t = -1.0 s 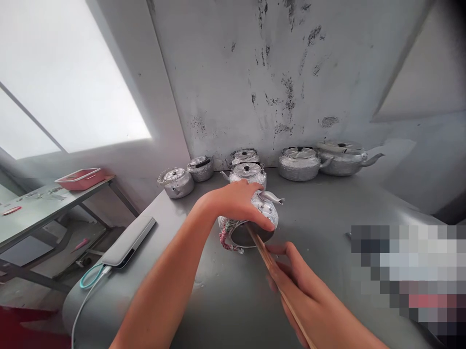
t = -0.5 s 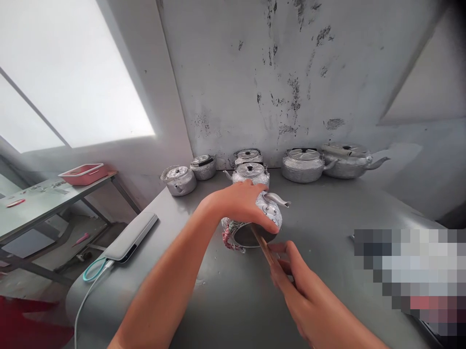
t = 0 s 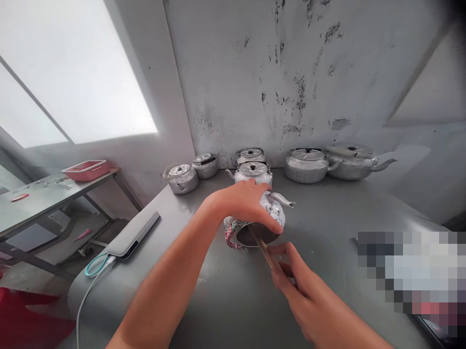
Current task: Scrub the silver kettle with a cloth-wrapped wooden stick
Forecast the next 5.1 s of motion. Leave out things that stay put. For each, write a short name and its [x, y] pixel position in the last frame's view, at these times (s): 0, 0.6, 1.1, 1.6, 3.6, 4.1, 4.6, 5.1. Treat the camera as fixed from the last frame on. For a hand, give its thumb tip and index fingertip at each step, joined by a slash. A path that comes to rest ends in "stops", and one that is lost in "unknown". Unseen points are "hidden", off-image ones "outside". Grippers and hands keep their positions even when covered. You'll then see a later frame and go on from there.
wooden stick: [281, 274] [288, 288] [287, 281] [288, 281] hidden hidden hidden [285, 285]
right hand: [276, 261]/[267, 257] [272, 256]/[269, 256] [278, 265]/[278, 271] [283, 262]/[285, 279] unknown

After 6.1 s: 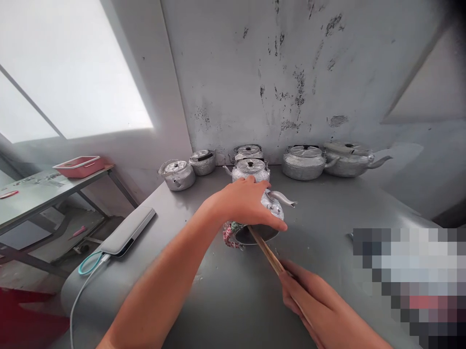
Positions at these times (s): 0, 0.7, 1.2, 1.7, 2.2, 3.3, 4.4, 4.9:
wooden stick: [287, 282] [285, 280] [302, 282] [293, 285] [295, 291] [293, 291] [296, 292] [297, 289]
left hand: [290, 230]/[273, 189] [279, 225]/[268, 190] [283, 225]/[275, 186] [292, 227]/[280, 194] [293, 225]/[283, 195] [294, 219]/[279, 191] [295, 221]/[281, 192] [292, 224]/[282, 194]
right hand: [284, 269]/[284, 294] [280, 272]/[284, 293] [289, 257]/[287, 274] [274, 253]/[275, 277] [278, 259]/[276, 282] [275, 251]/[272, 272] [278, 253]/[282, 281] [281, 250]/[275, 266]

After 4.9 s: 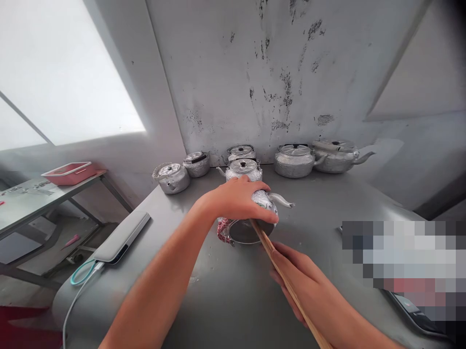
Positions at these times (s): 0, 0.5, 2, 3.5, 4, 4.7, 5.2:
silver kettle: [249, 216] [239, 215] [244, 217] [248, 216] stops
left hand: [280, 221]/[271, 192] [259, 218]/[252, 189] [271, 224]/[262, 193] [280, 215]/[268, 191] [279, 213]/[268, 190] [278, 219]/[266, 191] [278, 230]/[269, 195]
right hand: [272, 246]/[267, 262] [272, 244]/[268, 251] [265, 245]/[269, 273] [266, 248]/[272, 273] [263, 252]/[271, 277] [269, 249]/[274, 274] [269, 260]/[272, 290]

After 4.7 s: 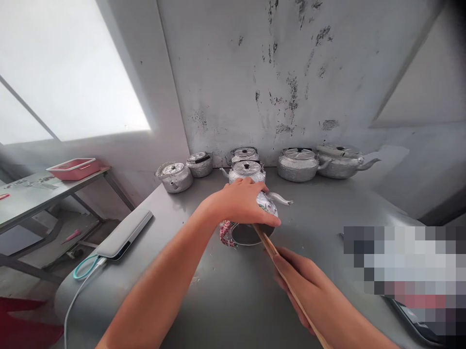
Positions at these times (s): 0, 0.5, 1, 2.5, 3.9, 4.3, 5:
silver kettle: [250, 218] [251, 220] [253, 221] [242, 212] stops
wooden stick: [290, 285] [282, 288] [281, 287] [278, 277] [281, 280] [282, 282] [276, 277]
red patterned cloth: [226, 234] [224, 235] [225, 238] [219, 225] stops
left hand: [281, 222]/[270, 194] [281, 233]/[272, 197] [283, 241]/[279, 203] [271, 218]/[260, 185] [276, 214]/[262, 185] [275, 211]/[261, 185] [273, 207]/[259, 185]
right hand: [272, 251]/[276, 277] [271, 262]/[273, 293] [270, 268]/[277, 295] [266, 258]/[276, 284] [269, 253]/[269, 277] [263, 244]/[263, 266] [257, 240]/[260, 263]

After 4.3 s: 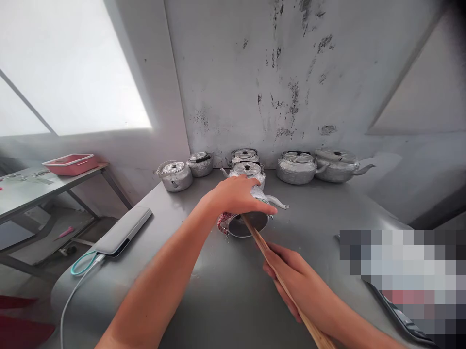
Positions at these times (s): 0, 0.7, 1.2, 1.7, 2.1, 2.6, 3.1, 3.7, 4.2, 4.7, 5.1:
wooden stick: [282, 280] [276, 275] [276, 278] [274, 276] [275, 277] [273, 276] [273, 276] [274, 277] [278, 277] stops
right hand: [264, 243]/[263, 265] [258, 240]/[260, 262] [256, 240]/[255, 259] [256, 238]/[256, 259] [254, 241]/[253, 261] [253, 243]/[256, 264] [254, 241]/[254, 261] [254, 239]/[255, 259] [257, 237]/[260, 259] [261, 237]/[264, 259] [260, 239]/[263, 262]

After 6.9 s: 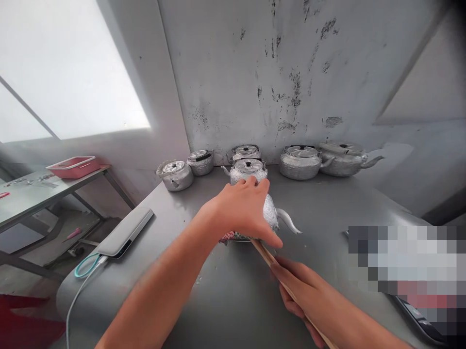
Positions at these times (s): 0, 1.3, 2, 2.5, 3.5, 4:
wooden stick: [291, 289] [290, 282] [294, 280] [290, 283] [289, 276] [283, 277]
left hand: [282, 247]/[265, 203] [289, 218]/[264, 189] [288, 210]/[266, 179] [292, 213]/[266, 180] [292, 205]/[265, 178] [289, 202]/[263, 176]
right hand: [271, 262]/[272, 286] [276, 256]/[278, 278] [276, 265]/[281, 279] [270, 255]/[273, 277] [266, 235]/[264, 252] [261, 237]/[259, 254]

